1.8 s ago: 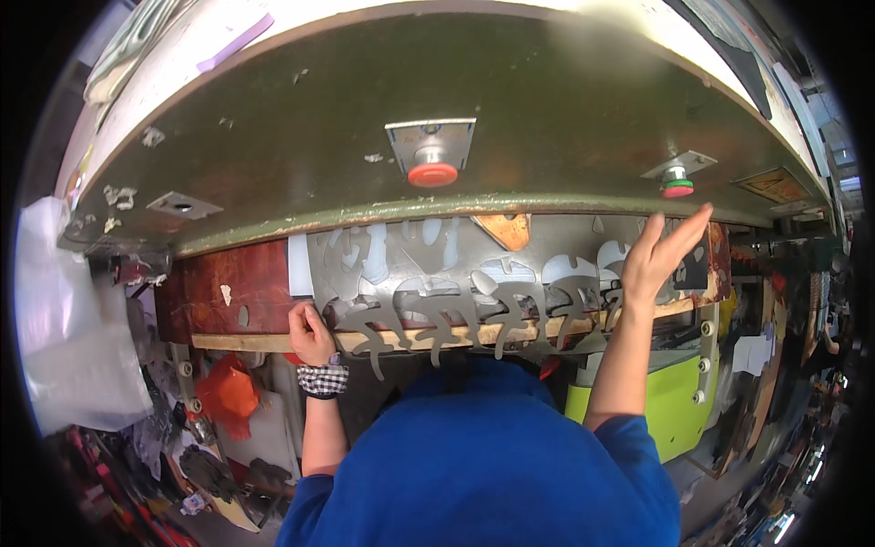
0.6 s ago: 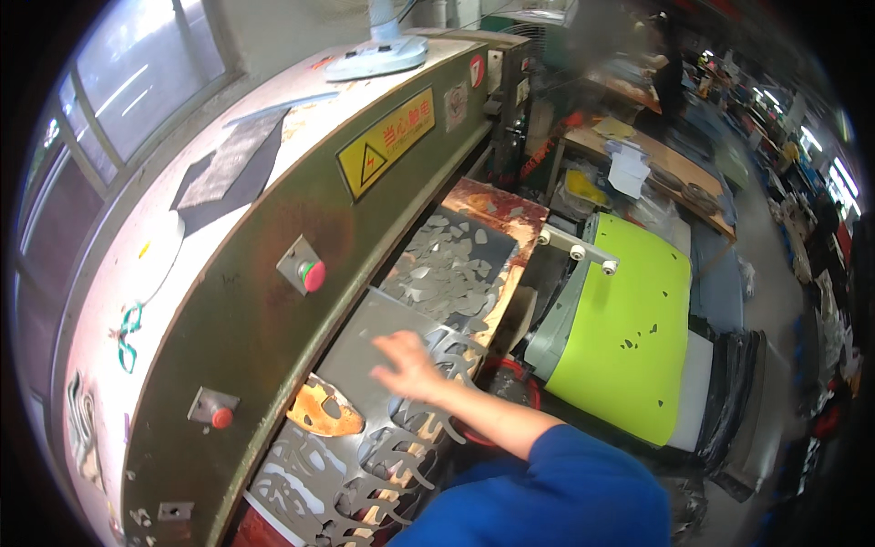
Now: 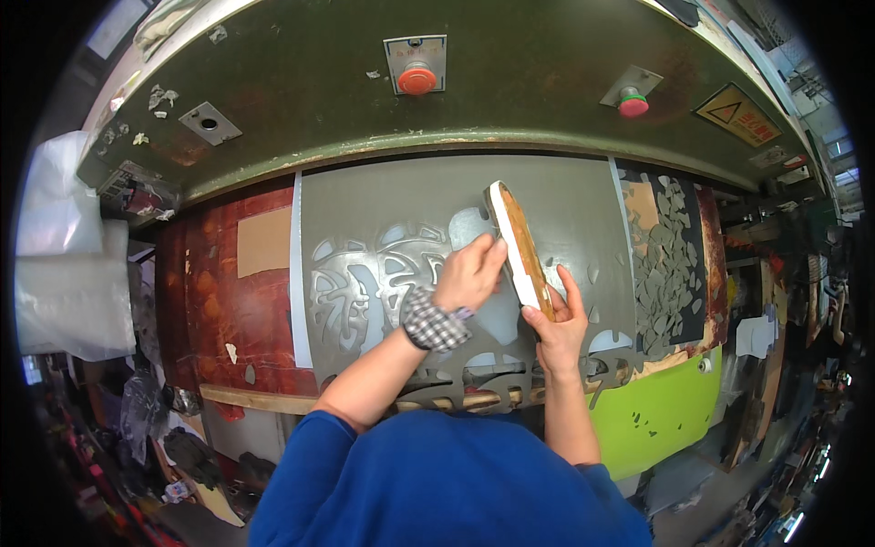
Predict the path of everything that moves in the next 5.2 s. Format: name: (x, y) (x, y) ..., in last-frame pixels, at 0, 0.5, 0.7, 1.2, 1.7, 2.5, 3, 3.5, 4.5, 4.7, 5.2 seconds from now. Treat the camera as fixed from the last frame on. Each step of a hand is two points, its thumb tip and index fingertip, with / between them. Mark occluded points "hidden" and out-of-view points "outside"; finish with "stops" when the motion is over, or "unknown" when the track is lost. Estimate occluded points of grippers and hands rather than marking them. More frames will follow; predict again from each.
orange shoe-shaped cutting die: (520, 252) (672, 307) (673, 346) (671, 308) (558, 254) (539, 190) (539, 190) (539, 190) (669, 298) (680, 331) (655, 269)
large gray material sheet: (458, 260) (458, 260) (458, 260) (458, 260) (458, 260) (440, 232) (453, 219) (448, 248) (460, 262) stops
red-brown sliding press table: (437, 280) (437, 280) (437, 280) (437, 280) (437, 280) (447, 236) (463, 224) (449, 259) (537, 296) stops
gray perforated shoe cutout: hidden (362, 289) (362, 284) (382, 273) (382, 273) hidden hidden hidden hidden hidden hidden
gray perforated shoe cutout: hidden hidden hidden hidden hidden hidden hidden hidden (372, 215) (310, 266) (346, 307)
left hand: (498, 244)/(500, 255) (341, 262)/(357, 272) (331, 262)/(349, 276) (492, 270)/(495, 227) (500, 348)/(516, 335) (296, 232)/(299, 243) (297, 226)/(300, 243) (283, 295)/(291, 300) (339, 207)/(364, 212) (311, 261)/(331, 276) (334, 304)/(305, 281)
right hand: (522, 307)/(556, 267) (683, 347)/(660, 311) (682, 377)/(663, 343) (663, 365)/(670, 329) (554, 312)/(586, 277) (611, 96)/(673, 106) (614, 206)/(621, 213) (570, 251)/(609, 221) (698, 333)/(671, 298) (701, 357)/(679, 324) (639, 322)/(657, 298)

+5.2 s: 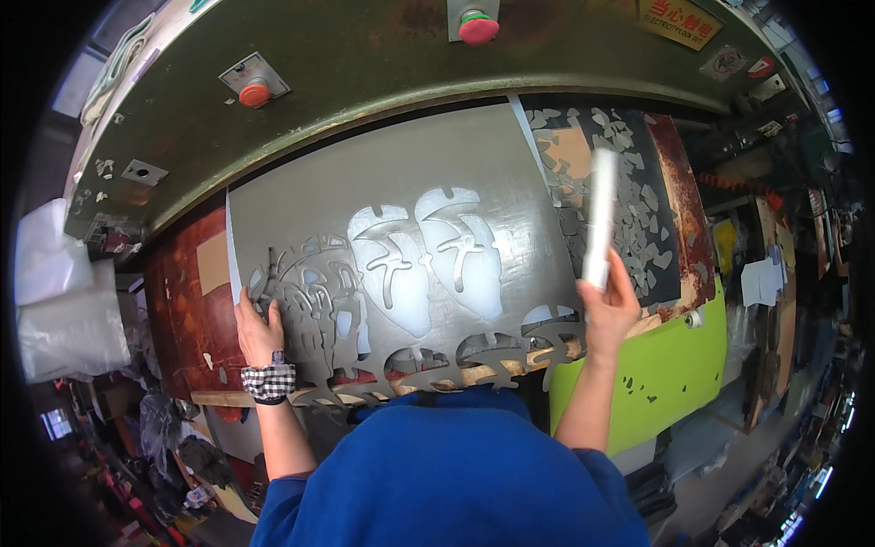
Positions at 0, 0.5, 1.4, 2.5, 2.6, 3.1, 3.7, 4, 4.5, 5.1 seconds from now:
orange shoe-shaped cutting die: (600, 219) (517, 185) (448, 115) (471, 165) (473, 169) (550, 212) (679, 253) (675, 267) (668, 281) (668, 281)
large gray material sheet: (403, 246) (403, 246) (363, 235) (379, 257) stops
red-brown sliding press table: (424, 260) (410, 253) (389, 264) (407, 270) stops
bunch of gray shoe cutouts: hidden hidden hidden hidden hidden (520, 204) (220, 198) (191, 274) (279, 343) (243, 253)
left hand: (271, 304)/(243, 287) (258, 356)/(257, 356) (225, 270)/(230, 284) (211, 311)/(214, 314) (208, 310)/(206, 311) (494, 216)/(487, 223) (194, 208)/(215, 201) (156, 274)/(176, 280) (273, 365)/(253, 341) (203, 241)/(215, 228)
right hand: (577, 281)/(602, 251) (509, 244)/(542, 188) (467, 46)/(542, 32) (490, 218)/(518, 178) (477, 222)/(506, 178) (567, 234)/(561, 220) (660, 277)/(680, 276) (666, 278)/(695, 269) (390, 377)/(385, 358) (356, 365)/(365, 353)

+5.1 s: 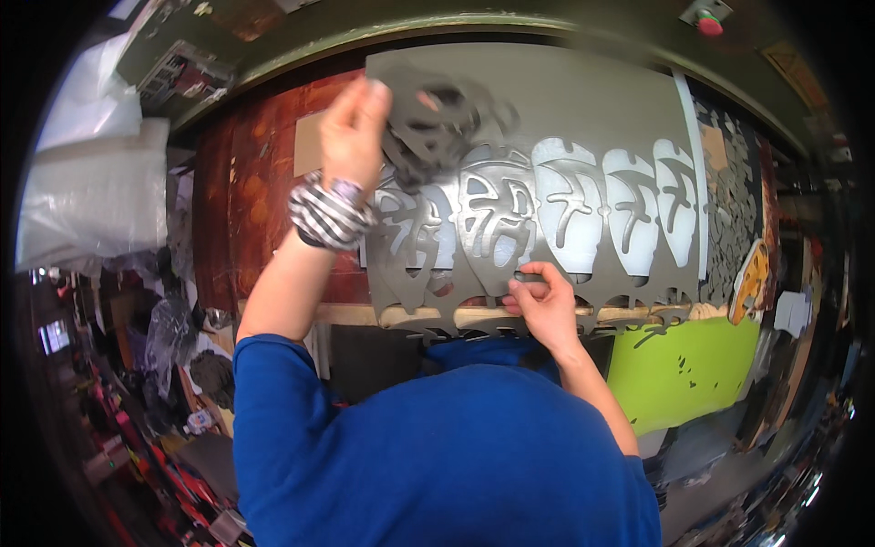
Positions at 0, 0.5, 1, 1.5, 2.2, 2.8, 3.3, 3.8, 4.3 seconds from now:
large gray material sheet: (533, 185) (533, 185) (533, 185) (533, 185) (533, 185) (533, 185) (533, 185) (536, 194) (515, 180)
bunch of gray shoe cutouts: (435, 126) (506, 207) outside (387, 215) (198, 99) (178, 165) (262, 203) (277, 185) (277, 185)
left hand: (385, 93)/(395, 85) (492, 296)/(528, 261) outside (397, 299)/(424, 298) (123, 116)/(144, 94) (154, 166)/(158, 154) (328, 225)/(313, 195) (359, 266)/(357, 268) (351, 167)/(335, 158)
right hand: (510, 284)/(518, 272) (528, 270)/(539, 253) (523, 263)/(522, 259) (447, 298)/(444, 292) (472, 287)/(463, 286) (547, 254)/(540, 243) (668, 253)/(665, 246) (693, 294)/(702, 289) (717, 285)/(747, 287)

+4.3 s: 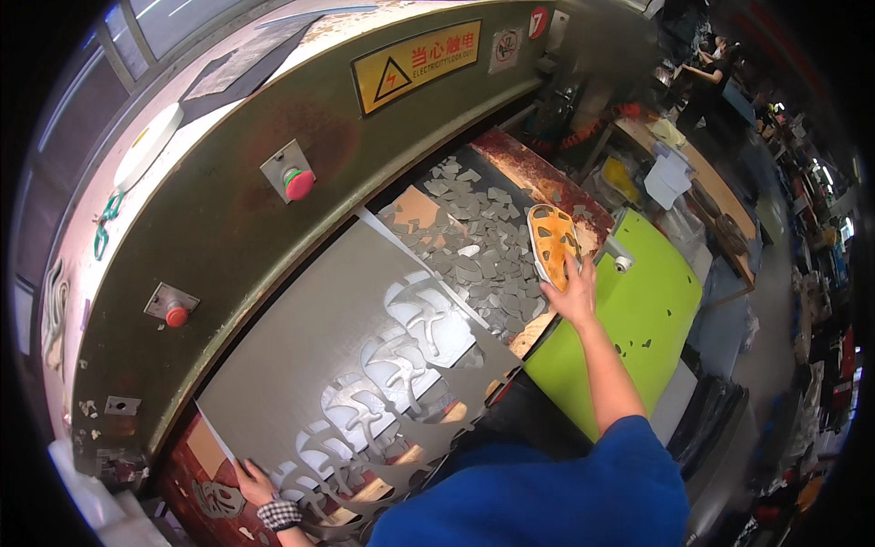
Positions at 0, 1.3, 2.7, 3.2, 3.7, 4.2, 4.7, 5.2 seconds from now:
orange shoe-shaped cutting die: (554, 245) (250, 417) (269, 423) (269, 423) (269, 409) (316, 336) (291, 363) (286, 356)
large gray material sheet: (349, 376) (331, 380) (377, 366) (328, 401) (308, 389) (308, 389) (308, 389) (283, 358)
red-brown sliding press table: (376, 349) (376, 349) (323, 403) (313, 417) (316, 399) (316, 399) (316, 399) (302, 370)
gray perforated shoe cutout: hidden hidden hidden hidden (263, 428) (280, 447) (262, 438) (262, 438)
left hand: (244, 460)/(233, 459) (272, 462)/(251, 458) (285, 474)/(290, 478) (281, 474)/(271, 472) (261, 444)/(264, 441) (268, 448)/(269, 452) (273, 482)/(257, 476) (240, 427)/(246, 434)
right hand: (544, 287)/(570, 252) (296, 450)/(276, 400) (502, 266)/(508, 266) (325, 392)/(309, 360) (301, 439)/(282, 384) (346, 390)/(344, 334) (319, 405)/(287, 358) (316, 182)/(375, 145)

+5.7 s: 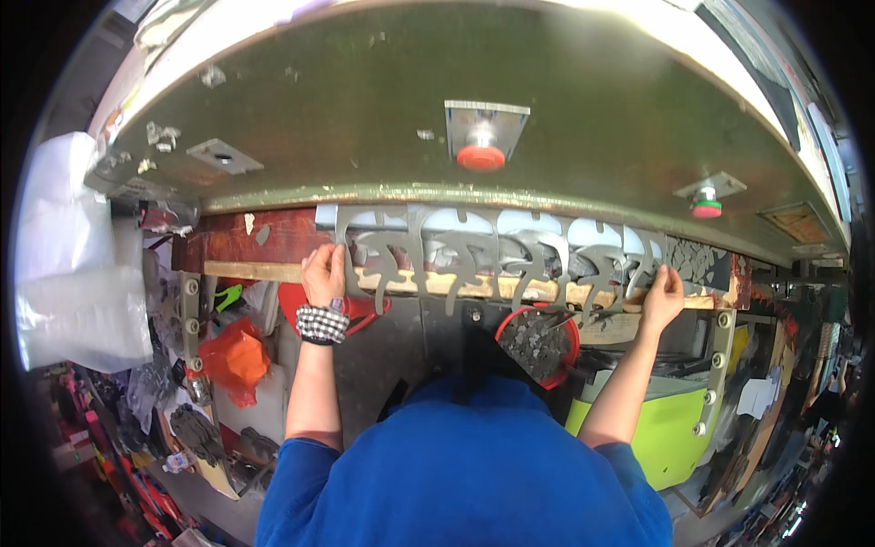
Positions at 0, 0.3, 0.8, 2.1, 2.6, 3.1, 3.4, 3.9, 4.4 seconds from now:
orange shoe-shaped cutting die: (463, 228) (462, 221) (462, 221) (561, 296) (534, 292) (536, 223) (536, 223) (536, 223) (524, 256)
large gray material sheet: (499, 257) (496, 271) (496, 310) (496, 310) (496, 310) (488, 278) (480, 272) (526, 276) (526, 276)
red-brown sliding press table: (472, 257) (466, 269) (460, 311) (460, 311) (460, 311) (467, 277) (473, 274) (546, 274) (546, 274)
gray perforated shoe cutout: hidden hidden hidden (450, 324) (440, 306) (440, 306) hidden hidden hidden
left hand: (339, 248)/(337, 252) (328, 287)/(331, 295) (303, 343)/(298, 332) (422, 316)/(414, 326) (376, 307)/(376, 329) (335, 292)/(336, 299) (332, 250)/(331, 267) (340, 249)/(339, 244) (342, 294)/(344, 287)
right hand: (661, 266)/(664, 266) (661, 306)/(667, 302) (512, 288)/(513, 278) (563, 357)/(588, 318) (524, 350)/(572, 316) (670, 201)/(725, 212) (681, 189)/(733, 212) unknown

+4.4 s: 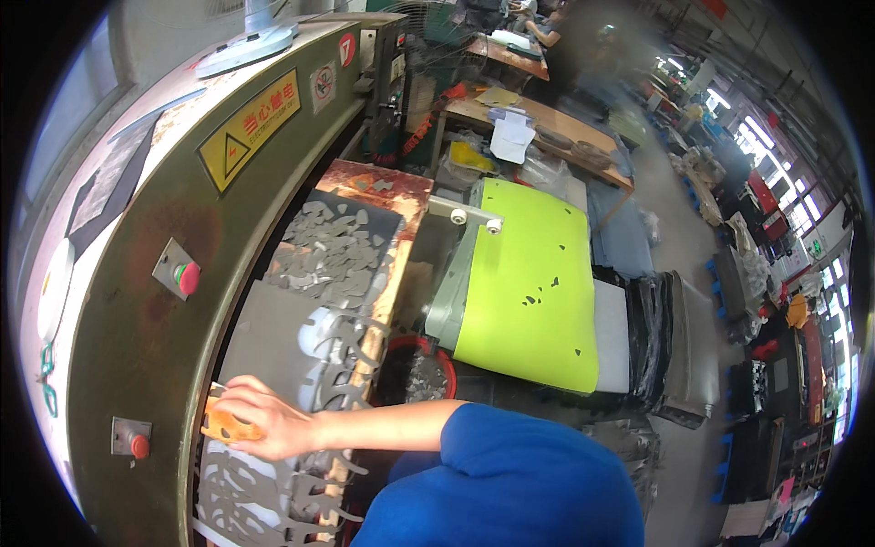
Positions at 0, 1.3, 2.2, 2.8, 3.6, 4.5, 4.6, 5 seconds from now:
orange shoe-shaped cutting die: (230, 418) (362, 309) (304, 364) (236, 362) (236, 362) (261, 405) (258, 403) (259, 378)
large gray material sheet: (280, 410) (280, 410) (280, 410) (281, 441) (267, 436) (256, 453) stops
red-brown sliding press table: (294, 390) (294, 390) (294, 390) (287, 448) (272, 422) (253, 459) stops
gray perforated shoe cutout: hidden (287, 511) (249, 513) stops
left hand: (278, 545)/(276, 541) (288, 521)/(301, 526) outside outside outside (270, 486)/(260, 482) (269, 473)/(260, 469) (263, 388)/(271, 401)
right hand: (255, 466)/(224, 408) (383, 330)/(380, 306) (338, 395)/(319, 360) (244, 371)/(233, 304) (277, 369)/(276, 349) (323, 429)/(288, 385) (320, 427)/(288, 382) (310, 375)/(295, 339)

